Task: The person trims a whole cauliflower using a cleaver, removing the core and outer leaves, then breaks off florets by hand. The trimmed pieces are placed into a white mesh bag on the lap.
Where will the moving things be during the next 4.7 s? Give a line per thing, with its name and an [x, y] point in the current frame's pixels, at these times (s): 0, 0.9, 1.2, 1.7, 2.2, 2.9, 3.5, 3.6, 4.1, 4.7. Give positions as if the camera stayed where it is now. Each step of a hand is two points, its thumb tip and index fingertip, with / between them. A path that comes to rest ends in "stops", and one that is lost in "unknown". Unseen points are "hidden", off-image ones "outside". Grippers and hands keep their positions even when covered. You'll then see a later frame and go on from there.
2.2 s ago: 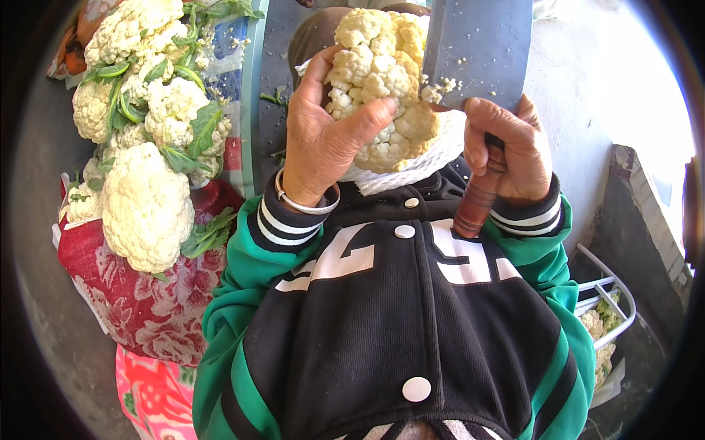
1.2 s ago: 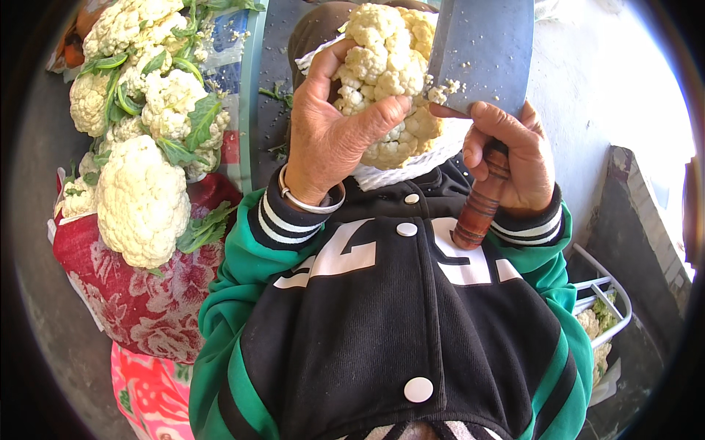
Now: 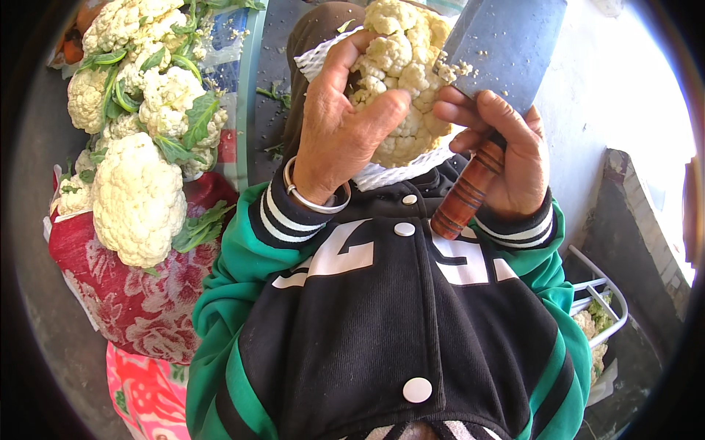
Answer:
trimmed cauliflower head: [401, 81] [423, 78] [427, 77] [438, 72] [446, 88] [402, 65] [419, 86] [409, 75] [414, 75] [413, 63]
cleaver with wooden handle: [498, 75] [527, 88] [525, 84] [537, 74] [535, 61] [528, 38] [521, 48] [513, 45] [508, 37] [517, 28]
left hand: [411, 94]/[386, 38] [453, 107]/[413, 52] [452, 106]/[417, 48] [453, 111]/[420, 44] [462, 173]/[440, 66] [432, 100]/[365, 35] [390, 108]/[422, 32] [383, 99]/[396, 16] [411, 118]/[399, 34] [413, 115]/[406, 34]
right hand: [488, 92]/[464, 76] [503, 108]/[493, 86] [503, 105]/[490, 87] [519, 101]/[505, 80] [528, 84]/[511, 66] [511, 64]/[504, 45] [516, 77]/[505, 59] [506, 70]/[497, 52] [493, 51]/[488, 44] [520, 48]/[502, 49]

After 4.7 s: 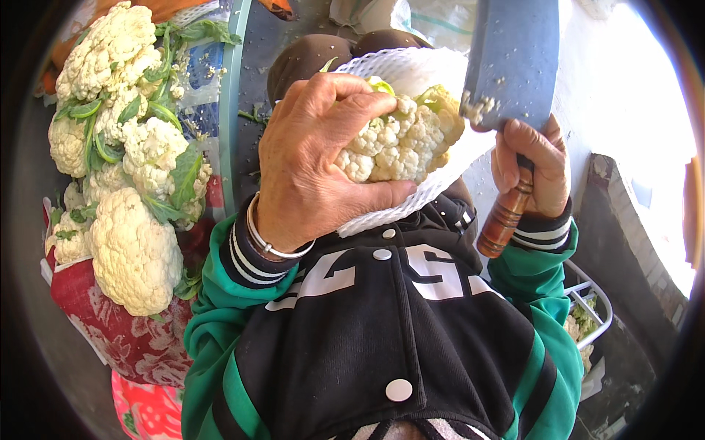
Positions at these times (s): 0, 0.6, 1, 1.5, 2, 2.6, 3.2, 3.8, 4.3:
trimmed cauliflower head: [397, 134] [391, 132] [391, 137] [390, 136] [391, 138] [397, 143] [396, 148] [392, 150] [398, 151]
cleaver with wooden handle: [511, 92] [489, 108] [482, 112] [480, 113] [475, 114] [477, 114] [469, 118] [464, 121] [489, 117]
left hand: [394, 185]/[390, 105] [408, 187]/[389, 106] [407, 193]/[397, 119] [407, 189]/[400, 117] [406, 188]/[399, 114] [407, 190]/[405, 127] [404, 194]/[391, 126] [411, 195]/[391, 132] [405, 200]/[383, 135]
right hand: [511, 118]/[492, 115] [498, 136]/[481, 130] [491, 139]/[480, 133] [485, 142]/[477, 136] [483, 143]/[475, 139] [482, 140]/[482, 136] [486, 148]/[484, 145] [478, 149]/[473, 153] [494, 128]/[490, 143]

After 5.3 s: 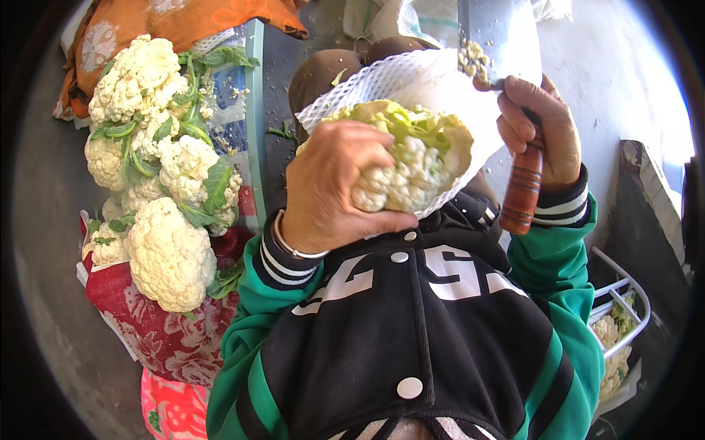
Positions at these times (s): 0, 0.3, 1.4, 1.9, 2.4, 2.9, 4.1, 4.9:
trimmed cauliflower head: [401, 156] [391, 171] [392, 182] [394, 183] [383, 167] [378, 129] [377, 131] [381, 161]
cleaver with wooden handle: [502, 62] [488, 63] [485, 50] [507, 84] [429, 85] [353, 181] [352, 188] [374, 74]
left hand: [407, 217]/[379, 158] [408, 246]/[399, 194] [347, 145]/[331, 119] [388, 256]/[369, 196] [405, 252]/[413, 201] [402, 246]/[404, 194] [406, 246]/[403, 189] [398, 242]/[412, 205]
right hand: [507, 80]/[504, 81] [494, 72]/[478, 74] [489, 59]/[488, 70] [505, 115]/[504, 108] [489, 150]/[475, 121] [449, 206]/[424, 154] [447, 194]/[411, 150] [453, 110]/[424, 82]

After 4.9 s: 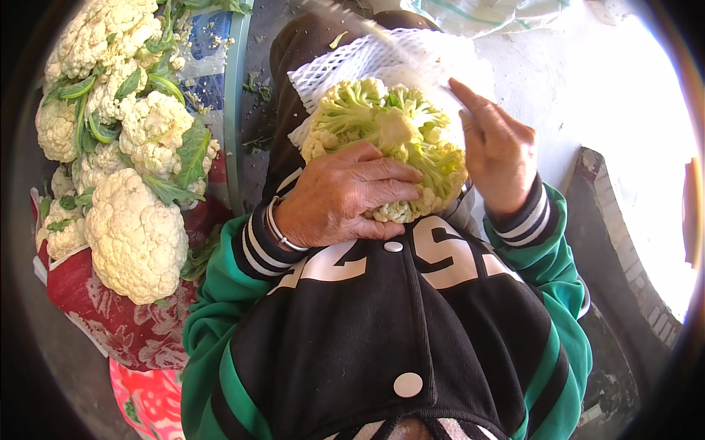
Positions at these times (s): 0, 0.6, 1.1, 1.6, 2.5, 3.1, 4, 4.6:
trimmed cauliflower head: [388, 145] [381, 113] [380, 114] [380, 114] [400, 163] [409, 163] [405, 170] [405, 170]
cleaver with wooden handle: [402, 57] [360, 183] [360, 184] [360, 184] [335, 118] [510, 96] [500, 109] [502, 114]
left hand: [395, 226]/[416, 194] [395, 227]/[401, 175] [391, 221]/[395, 174] [380, 215]/[381, 174] [397, 231]/[406, 197] [414, 117]/[398, 98] [399, 77]/[403, 68] [449, 121]/[440, 112]
right hand: [471, 114]/[454, 81] [454, 193]/[442, 154] [450, 203]/[437, 161] [448, 199]/[431, 158] [439, 139]/[420, 100] [508, 125]/[509, 122] [497, 133]/[495, 130] [497, 136]/[495, 130]

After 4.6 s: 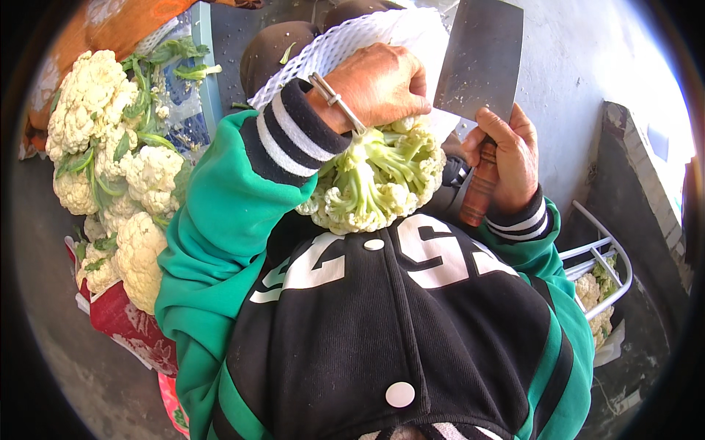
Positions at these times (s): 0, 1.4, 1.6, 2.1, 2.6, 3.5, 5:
trimmed cauliflower head: [374, 174] [374, 174] [374, 174] [368, 172] [367, 170] [344, 189] [367, 133]
cleaver with wooden handle: [480, 81] [474, 71] [466, 72] [458, 74] [459, 70] outside [190, 109]
left hand: [420, 104]/[412, 96] [398, 96]/[398, 81] [398, 100]/[399, 90] [401, 107]/[398, 96] [394, 100]/[386, 94] [312, 116]/[312, 81] [252, 142]/[216, 138]
right hand: [480, 109]/[476, 102] [474, 90]/[455, 80] [467, 92]/[437, 81] [459, 94]/[428, 86] [459, 98]/[428, 88] [249, 25]/[239, 27] [445, 108]/[428, 105]

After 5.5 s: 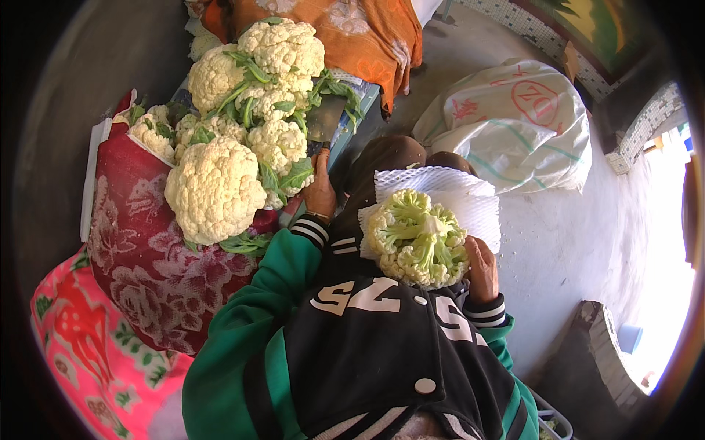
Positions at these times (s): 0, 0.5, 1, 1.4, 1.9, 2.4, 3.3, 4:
trimmed cauliflower head: [419, 239] [418, 239] [416, 240] [416, 239] [426, 168] [414, 178] [412, 182] [412, 188]
left hand: [326, 174]/[323, 150] [324, 167]/[327, 143] [378, 194]/[371, 190] [390, 230]/[376, 196] [404, 167]/[380, 129] [409, 159]/[386, 121] [406, 151]/[408, 129] [407, 150]/[412, 141]
right hand: [472, 239]/[459, 241] [471, 238]/[459, 248] [452, 256]/[452, 244] [454, 254]/[456, 232] [466, 191]/[472, 154] [450, 198]/[455, 162] [419, 152]/[417, 134] [417, 152]/[416, 135]

